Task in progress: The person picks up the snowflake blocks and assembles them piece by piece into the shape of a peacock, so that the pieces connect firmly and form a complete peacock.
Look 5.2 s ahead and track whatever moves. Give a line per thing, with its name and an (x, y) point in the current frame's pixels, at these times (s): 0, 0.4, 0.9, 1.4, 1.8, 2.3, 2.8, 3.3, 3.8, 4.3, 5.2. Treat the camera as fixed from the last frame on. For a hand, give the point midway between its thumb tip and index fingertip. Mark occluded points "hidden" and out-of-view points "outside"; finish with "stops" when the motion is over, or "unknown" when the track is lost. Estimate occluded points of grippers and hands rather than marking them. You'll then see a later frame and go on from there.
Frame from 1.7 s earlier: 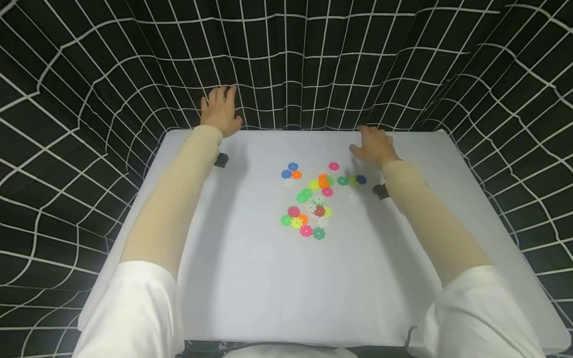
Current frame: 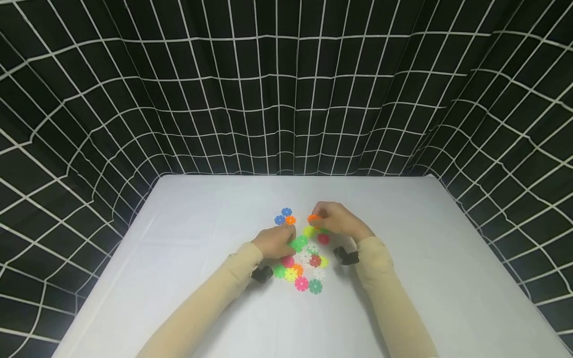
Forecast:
light green snowflake block: (295, 245) (280, 213) (279, 217) (281, 218) (276, 213) (274, 212) (279, 217) (281, 219) stops
orange snowflake block: (313, 219) (301, 214) (291, 218) (291, 216) (287, 216) (282, 217) (287, 223) (287, 224) (287, 225) stops
light green snowflake block: (302, 241) (302, 241) (302, 241) (302, 241) (302, 241) (301, 240) (298, 230) (295, 215) (292, 217) stops
left hand: (298, 249) (284, 222) (281, 225) (284, 226) (281, 217) (277, 217) (283, 222) (284, 223) stops
right hand: (318, 224) (309, 219) (297, 221) (296, 222) (295, 220) (307, 240) (307, 230) (301, 217) (299, 219) (299, 219) (297, 224)

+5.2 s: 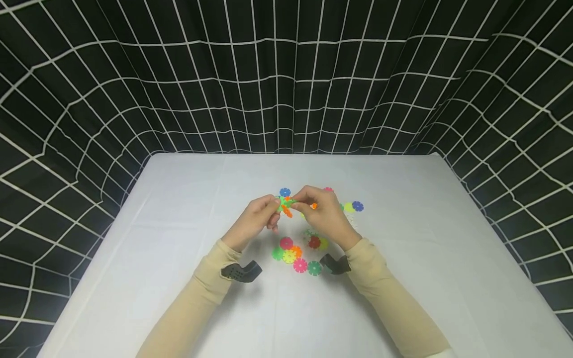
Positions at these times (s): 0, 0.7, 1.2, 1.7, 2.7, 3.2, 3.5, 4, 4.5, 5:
light green snowflake block: (289, 200) (287, 200) (290, 203) (284, 203) (290, 209) (290, 208) (288, 204) (292, 208) (293, 212) (291, 218)
yellow snowflake block: (307, 213) (307, 213) (306, 214) (304, 195) (292, 198) (291, 198) (292, 195) (293, 198) (296, 204) (298, 213)
light green snowflake block: hidden hidden hidden hidden hidden hidden hidden (324, 210) (308, 200) (295, 205)
right hand: (297, 206) (309, 197) (311, 215) (310, 197) (299, 201) (297, 203) (314, 205) (329, 211) (311, 205) (301, 207)

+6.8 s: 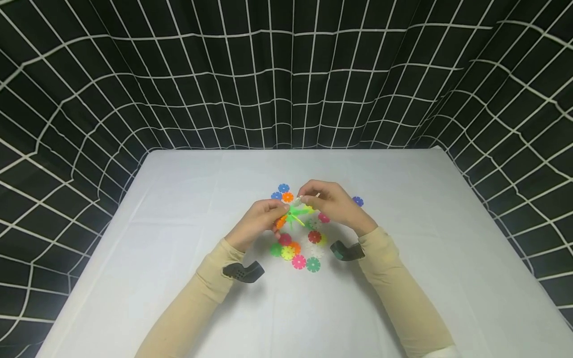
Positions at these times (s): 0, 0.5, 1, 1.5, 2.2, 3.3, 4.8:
light green snowflake block: (292, 215) (292, 215) (291, 215) (270, 187) stops
orange snowflake block: (280, 223) (280, 225) (278, 224) (279, 196) stops
light green snowflake block: (290, 222) (289, 223) (288, 223) (282, 187) (278, 184) stops
yellow snowflake block: (299, 221) (298, 222) (297, 221) (277, 180) (274, 178) stops
light green snowflake block: (302, 212) (302, 214) (301, 213) (267, 177) (265, 174) stops
white snowflake block: (296, 202) (294, 205) (292, 204) (258, 183) (256, 178) stops
pink snowflake block: (285, 240) (285, 240) (285, 240) (285, 240) (283, 218) (289, 193) (286, 197)
left hand: (295, 213) (294, 216) (293, 214) (280, 193) (275, 190) (277, 186) (274, 192)
right hand: (305, 200) (304, 203) (299, 203) (289, 235) (291, 222) (295, 194) (322, 212)

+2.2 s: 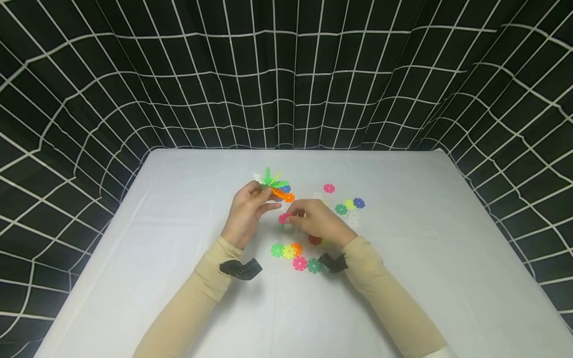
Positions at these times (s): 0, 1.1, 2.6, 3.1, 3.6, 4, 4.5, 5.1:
light green snowflake block: (280, 184) (280, 182) (279, 184) (287, 192) (288, 191) (289, 191) (288, 192) (284, 191)
yellow snowflake block: (276, 178) (274, 175) (274, 177) (283, 184) (283, 183) (286, 183) (287, 183) (282, 181)
light green snowflake block: (267, 174) (264, 176) (264, 175) (274, 180) (274, 180) (276, 180) (279, 178) (274, 176)
white snowflake block: (258, 178) (256, 184) (256, 180) (265, 183) (265, 183) (268, 184) (269, 182) (264, 180)
pink snowflake block: (285, 219) (291, 194) (288, 198) (293, 204) (292, 203) (293, 203) (290, 208) (285, 207)
white snowflake block: hidden hidden (318, 205) (307, 186) (301, 190) (301, 190) (299, 191) (295, 191)
right hand: (292, 223) (297, 195) (323, 213) (310, 187) (306, 190) (305, 191) (305, 188) (318, 218)

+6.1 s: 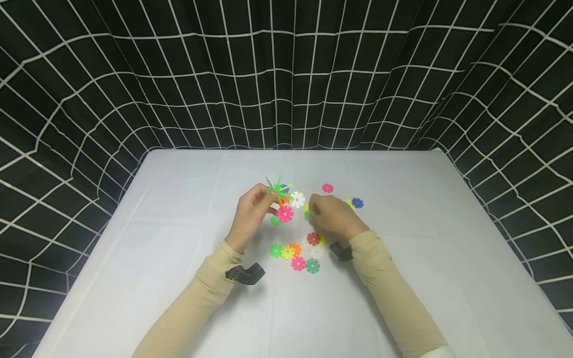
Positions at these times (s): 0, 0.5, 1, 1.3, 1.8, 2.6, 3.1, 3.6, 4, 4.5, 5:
light green snowflake block: (287, 197) (289, 198) (291, 201) (290, 200) (290, 202) (287, 204) (277, 203) hidden hidden hidden hidden
yellow snowflake block: (287, 187) (291, 188) (292, 190) (291, 190) (291, 191) (288, 195) (283, 196) (284, 200) (289, 204) stops
light green snowflake block: (279, 181) (284, 182) (287, 184) (286, 185) (286, 185) (285, 187) (282, 187) (284, 190) (289, 194) (290, 196) (290, 199)
white snowflake block: (269, 182) (273, 182) (276, 184) (275, 184) (275, 184) (273, 186) (274, 179) (278, 183) (283, 186) (284, 189) (285, 191)
pink snowflake block: (285, 214) (286, 214) (287, 217) (287, 217) (287, 219) (282, 221) (266, 212) (266, 213) (272, 214) stops
white snowflake block: (297, 200) (300, 201) (301, 204) (301, 204) (301, 205) (296, 210) (281, 211) (282, 213) (285, 214) stops
light green snowflake block: (309, 214) (304, 185) (303, 186) (303, 186) (303, 187) (297, 193) (291, 199) (293, 203) (298, 206) (298, 208) (297, 210)
pink snowflake block: (325, 219) (325, 219) (325, 219) (325, 219) (325, 219) (325, 219) (324, 217) (315, 194) (304, 189) (303, 191) (302, 193)
right hand: (318, 215) (313, 184) (310, 182) (309, 183) (309, 184) (309, 186) (331, 220) (319, 196) (310, 188) (309, 191) (306, 194)

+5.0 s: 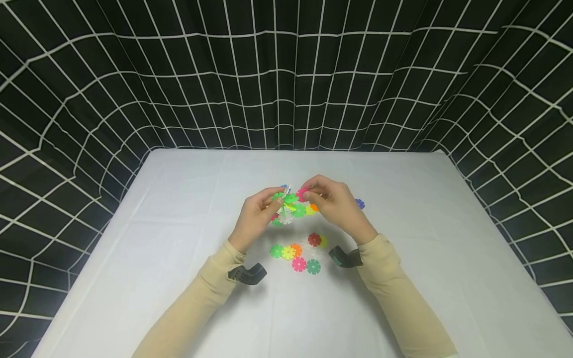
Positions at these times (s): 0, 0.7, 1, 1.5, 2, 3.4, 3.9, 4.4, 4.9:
light green snowflake block: (281, 201) (280, 198) (280, 199) (281, 200) (280, 202) (272, 187) (260, 178) stops
orange snowflake block: hidden hidden hidden hidden hidden (277, 197) (270, 185) stops
light green snowflake block: hidden hidden hidden hidden hidden (284, 190) (271, 175) stops
yellow snowflake block: (290, 207) (290, 205) (289, 207) (288, 208) (288, 210) (283, 181) (266, 168) stops
light green snowflake block: (291, 199) (290, 195) (291, 198) (291, 202) (291, 205) (276, 177) (256, 169) stops
white snowflake block: (286, 191) (285, 188) (289, 189) (289, 193) (291, 196) (266, 178) (248, 176) stops
pink snowflake block: (274, 217) (271, 215) (272, 213) (267, 210) (263, 206) (282, 206) (281, 190) stops
white snowflake block: (286, 217) (285, 215) (284, 217) (280, 213) hidden (294, 192) (281, 172) stops
light green snowflake block: (298, 211) (300, 208) (298, 212) (294, 213) (292, 214) (292, 177) (270, 160) stops
pink snowflake block: (304, 194) (300, 191) (304, 197) (303, 200) (302, 203) (278, 166) (253, 159) stops
orange snowflake block: (315, 207) (315, 207) (316, 205) (314, 190) (305, 188) (259, 168) (238, 171) stops
light green snowflake block: (277, 252) (277, 252) (277, 252) (277, 252) (277, 252) (277, 252) (277, 252) (277, 251) (294, 197)
left hand: (290, 194) (287, 194) (287, 197) (287, 196) (287, 199) (278, 192) (267, 185) stops
right hand: (308, 195) (316, 188) (322, 206) (319, 192) (311, 189) (309, 202) (287, 252) (283, 254) (298, 199)

